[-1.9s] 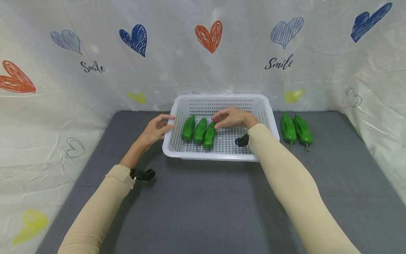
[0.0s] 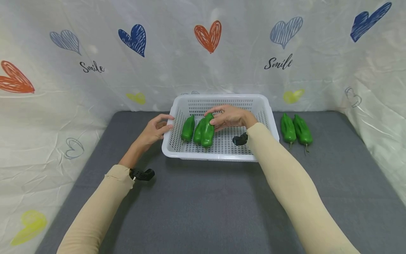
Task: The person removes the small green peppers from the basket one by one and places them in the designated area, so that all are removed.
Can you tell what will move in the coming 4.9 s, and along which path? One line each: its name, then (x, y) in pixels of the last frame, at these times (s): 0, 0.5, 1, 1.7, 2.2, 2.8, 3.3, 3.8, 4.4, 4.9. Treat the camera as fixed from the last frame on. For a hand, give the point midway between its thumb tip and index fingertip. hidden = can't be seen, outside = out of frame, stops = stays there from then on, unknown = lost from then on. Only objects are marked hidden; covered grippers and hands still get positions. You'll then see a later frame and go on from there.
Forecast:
small green pepper: (207, 132) (208, 131) (209, 122) (208, 107) (208, 104) (215, 103) (232, 101) (253, 97) (280, 95) (300, 100)
right hand: (206, 120) (206, 120) (207, 113) (206, 97) (206, 94) (215, 93) (234, 90) (259, 84) (289, 80) (309, 86)

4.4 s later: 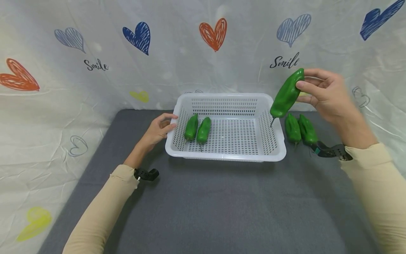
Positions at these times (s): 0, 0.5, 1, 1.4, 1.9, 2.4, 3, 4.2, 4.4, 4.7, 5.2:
small green pepper: (287, 95) (307, 100) (319, 110) (330, 117) (333, 124) (332, 125) (324, 127) stops
right hand: (296, 80) (316, 85) (327, 97) (334, 103) (337, 110) (334, 112) (324, 114) (329, 114) (329, 111) (324, 105) (304, 98)

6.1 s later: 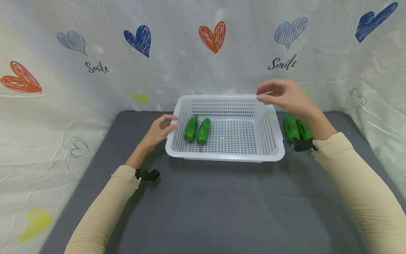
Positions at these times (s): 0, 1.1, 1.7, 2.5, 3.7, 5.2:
right hand: (257, 95) (239, 88) (225, 94) (210, 110) (203, 119) (200, 123)

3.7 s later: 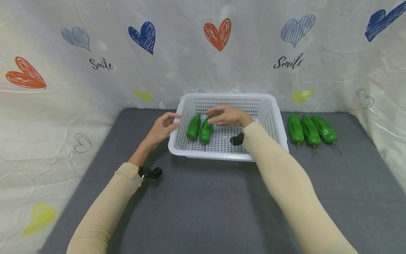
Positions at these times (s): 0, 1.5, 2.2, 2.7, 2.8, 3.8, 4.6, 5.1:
small green pepper: (206, 131) (206, 134) (203, 135) (204, 132) (206, 131) (205, 118) (203, 104) (213, 99)
right hand: (206, 118) (204, 121) (204, 120) (202, 119) (202, 120) (203, 108) (203, 93) (214, 88)

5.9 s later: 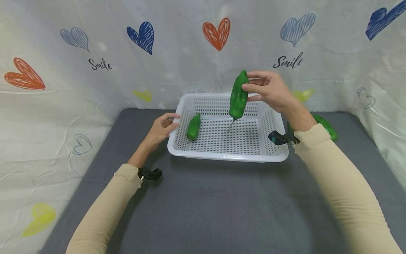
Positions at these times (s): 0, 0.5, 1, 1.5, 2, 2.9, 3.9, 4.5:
small green pepper: (239, 95) (262, 94) (285, 100) (307, 107) (330, 120) (350, 130) (342, 131) (340, 134)
right hand: (241, 83) (266, 80) (293, 86) (318, 94) (335, 106) (351, 114) (342, 120) (342, 119)

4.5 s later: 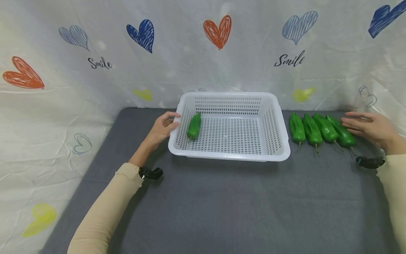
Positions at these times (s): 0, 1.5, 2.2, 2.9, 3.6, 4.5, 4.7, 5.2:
right hand: (343, 118) (299, 100) (266, 99) (237, 90) (220, 91) (200, 108) (197, 112) (195, 117)

